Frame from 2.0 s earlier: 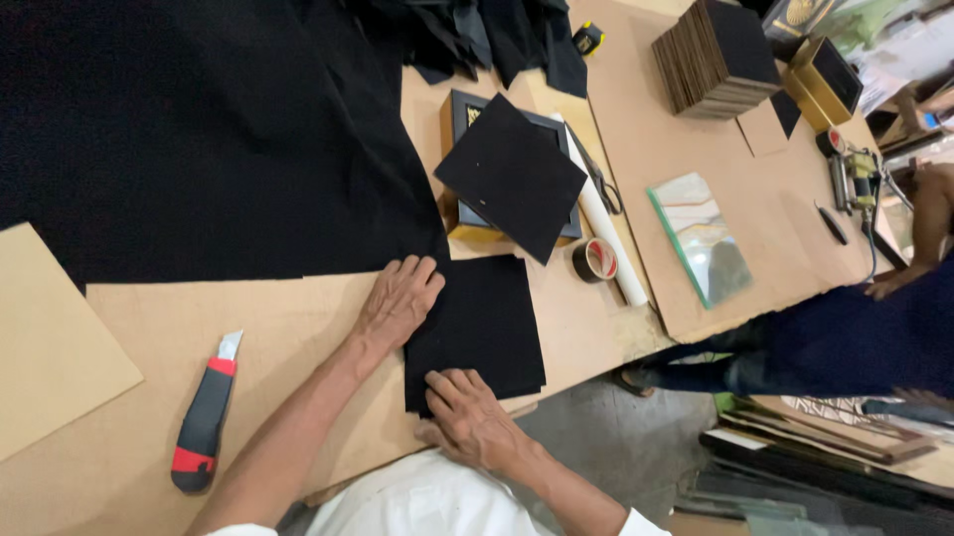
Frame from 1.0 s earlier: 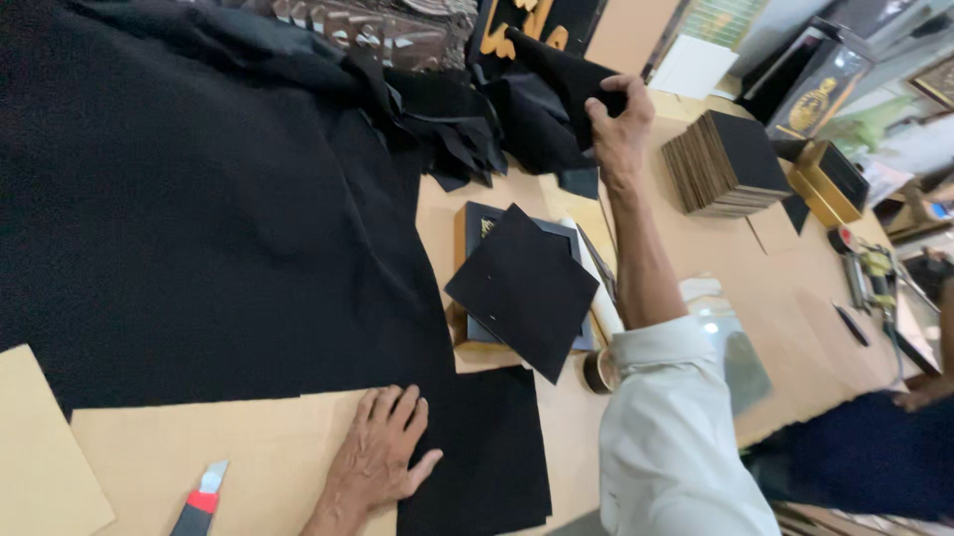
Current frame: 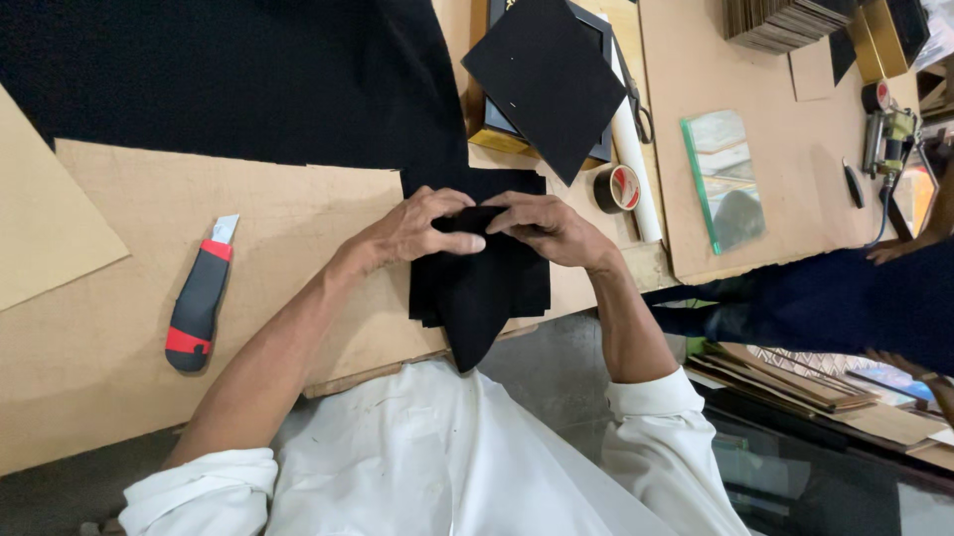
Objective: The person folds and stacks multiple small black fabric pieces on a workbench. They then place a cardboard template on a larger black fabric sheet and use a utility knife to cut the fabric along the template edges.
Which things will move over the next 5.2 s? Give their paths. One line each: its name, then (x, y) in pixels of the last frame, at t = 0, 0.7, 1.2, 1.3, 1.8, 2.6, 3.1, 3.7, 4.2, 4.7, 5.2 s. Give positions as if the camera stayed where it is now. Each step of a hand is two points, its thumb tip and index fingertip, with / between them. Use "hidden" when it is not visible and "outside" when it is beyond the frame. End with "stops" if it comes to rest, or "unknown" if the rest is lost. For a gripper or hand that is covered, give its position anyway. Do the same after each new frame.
small black fabric piece: (474, 283) (443, 288) (440, 273) (440, 273) (471, 255) stops
left hand: (466, 248)/(470, 213) (463, 265)/(485, 221) (455, 225)/(451, 215) (455, 225)/(446, 217) (447, 213)/(438, 181) (444, 193)/(434, 175) (433, 214)/(424, 206) (430, 205)/(425, 191) (433, 207)/(428, 197) (436, 219)/(427, 218) (438, 210)/(432, 196)
right hand: (517, 237)/(498, 230) (497, 248)/(496, 199) (510, 277)/(524, 227) (512, 283)/(530, 229) (534, 252)/(535, 244) (575, 228)/(606, 200) outside outside outside outside outside

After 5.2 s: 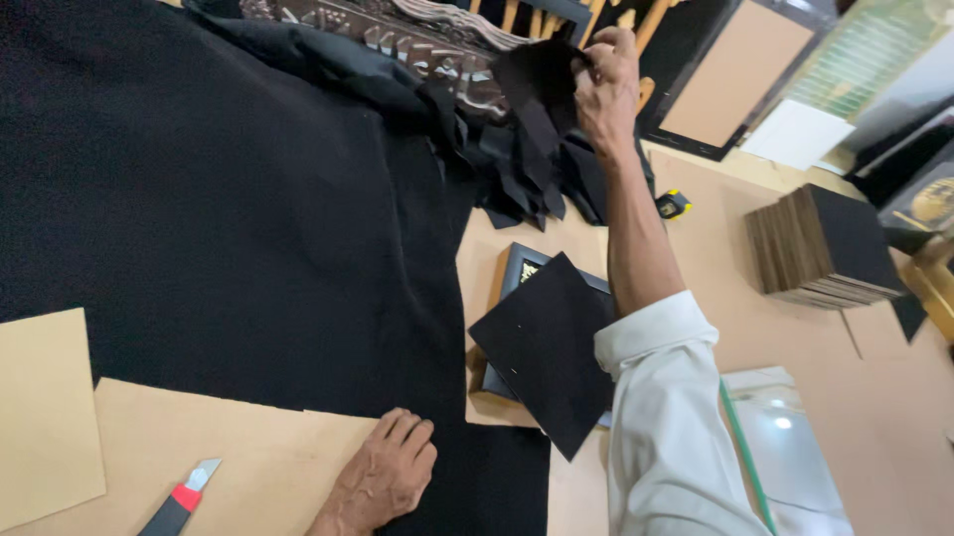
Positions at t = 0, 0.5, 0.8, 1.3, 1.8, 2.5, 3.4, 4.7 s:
small black fabric piece: (540, 89) outside outside outside outside outside (443, 525) (443, 525)
small black fabric piece: hidden hidden hidden hidden hidden hidden (517, 185) outside
left hand: (427, 465)/(425, 448) (434, 461)/(431, 464) (434, 474)/(439, 448) (444, 507)/(458, 482) outside (425, 495)/(420, 449) (417, 514)/(414, 441) outside
right hand: (580, 60)/(586, 55) (709, 493)/(708, 488) outside/(516, 514) (490, 525)/(559, 474) outside/(527, 519) (520, 496)/(548, 456) (526, 225)/(522, 212) outside/(507, 534)

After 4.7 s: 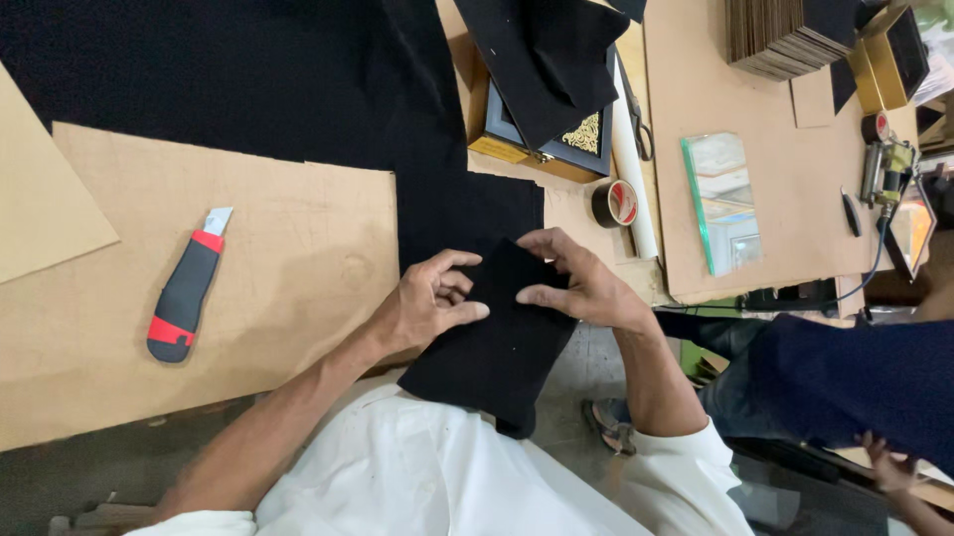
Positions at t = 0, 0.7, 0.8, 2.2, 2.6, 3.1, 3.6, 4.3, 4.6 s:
small black fabric piece: (495, 339) (474, 255) (473, 255) (484, 249) (484, 249) hidden hidden hidden hidden
small black fabric piece: (569, 52) (569, 52) (569, 52) (569, 52) (572, 33) (531, 237) (487, 265) (476, 255) (474, 253)
left hand: (479, 305)/(476, 260) (411, 239)/(417, 189) (412, 229)/(423, 188) (431, 239)/(421, 204) (436, 237)/(432, 183) (443, 251)/(459, 239) (424, 191)/(459, 222) (447, 200)/(435, 167) (437, 180)/(430, 143)
right hand: (522, 300)/(522, 244) (528, 203)/(540, 175) (531, 205)/(544, 179) (608, 76)/(643, 49) (620, 17)/(641, 29) (546, 211)/(542, 189) (529, 240)/(534, 187) (528, 265)/(540, 235) (518, 258)/(531, 228)

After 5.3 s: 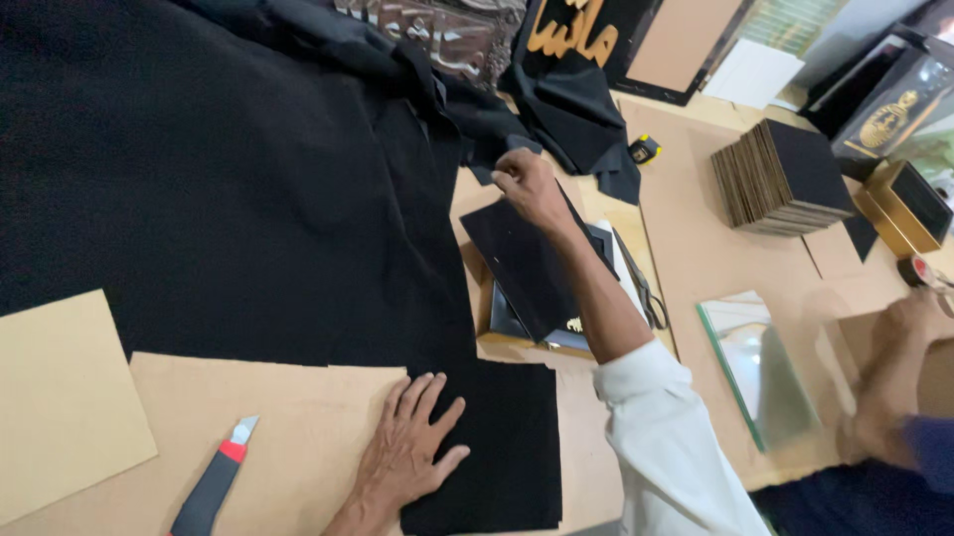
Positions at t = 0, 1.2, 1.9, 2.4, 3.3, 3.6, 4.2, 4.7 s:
small black fabric piece: hidden hidden (506, 242) (550, 264) (497, 447) (496, 440) (484, 437) (487, 440)
small black fabric piece: hidden (632, 212) (630, 347) stops
left hand: (468, 453)/(461, 400) (466, 451)/(460, 401) (464, 452)/(459, 404) (468, 446)/(459, 401) (463, 430)/(439, 368) (445, 411)/(423, 374) (439, 410)/(427, 379) (433, 411)/(430, 400)
right hand: (495, 175)/(498, 167) (690, 197)/(691, 213) (556, 299)/(559, 280) (595, 273)/(608, 275) (539, 475)/(549, 452) (570, 487)/(581, 469) (489, 502)/(511, 458) (564, 405)/(579, 384)

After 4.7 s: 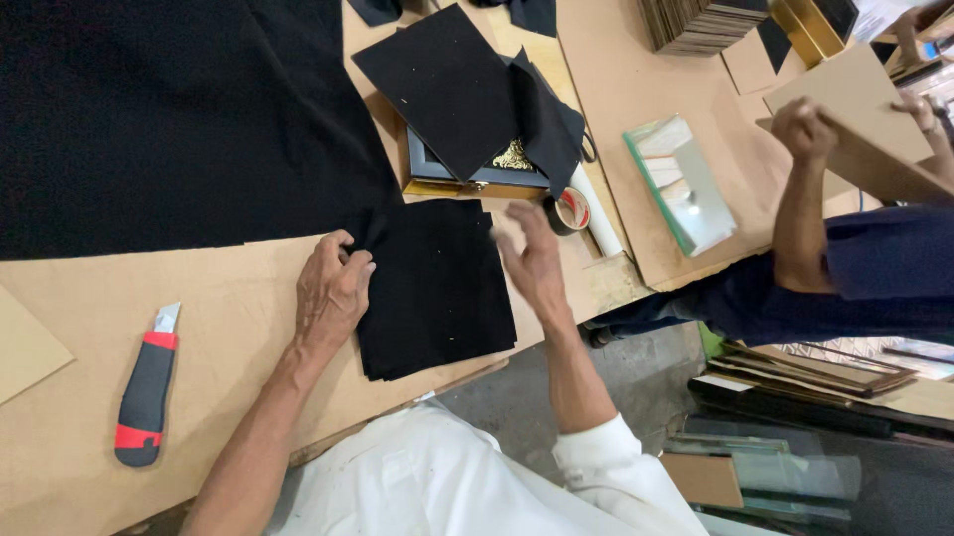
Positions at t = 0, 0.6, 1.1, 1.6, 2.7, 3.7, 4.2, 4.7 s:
small black fabric piece: (547, 127) (563, 84) (530, 395) (420, 277) (428, 287) (431, 278) (436, 276) (441, 277)
left hand: (370, 267)/(364, 256) (371, 269)/(367, 259) (377, 268)/(362, 236) (369, 267)/(359, 243) (391, 282)/(386, 252) (385, 278)/(377, 252) (392, 271)/(364, 256) (398, 260)/(360, 234)
right hand: (497, 234)/(508, 211) (563, 120)/(574, 122) (568, 331)/(547, 331) (461, 233)/(441, 233) (458, 243)/(443, 208) (393, 379)/(403, 344) (391, 356)/(399, 344) (399, 347)/(402, 340)

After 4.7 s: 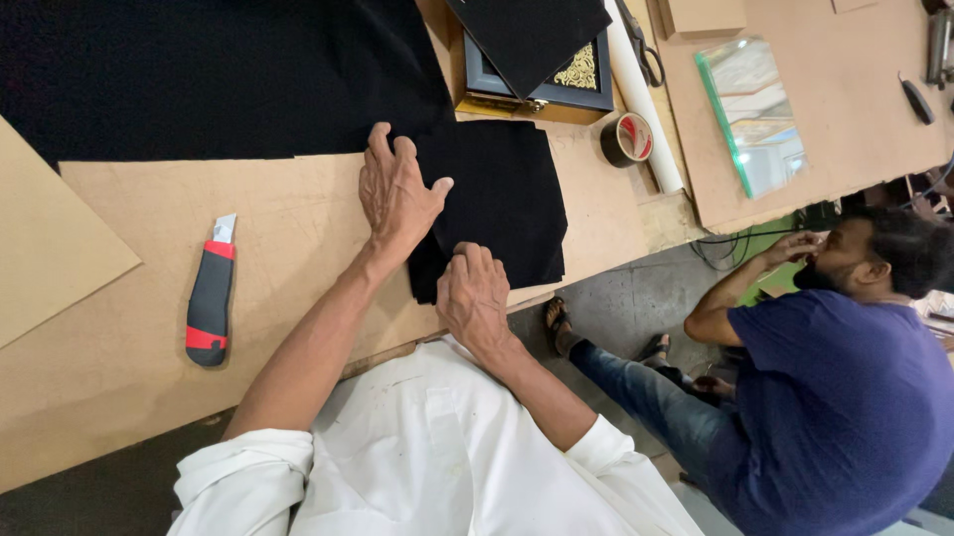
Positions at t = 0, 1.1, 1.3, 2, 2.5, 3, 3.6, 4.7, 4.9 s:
small black fabric piece: hidden hidden hidden outside outside (534, 64) (481, 200) (480, 190) (482, 189)
left hand: (449, 183)/(411, 152) (424, 180)/(430, 183) (422, 183)/(434, 175) (438, 187)/(432, 166) (440, 193)/(432, 170) (439, 192)/(436, 171) (426, 158)/(425, 183) (434, 196)/(404, 157) (431, 201)/(410, 163)
right hand: (449, 273)/(452, 266) (541, 239)/(555, 248) (548, 247)/(564, 241) outside outside (602, 58)/(572, 36) (484, 133)/(486, 135) (532, 265)/(522, 231) (540, 270)/(527, 241)

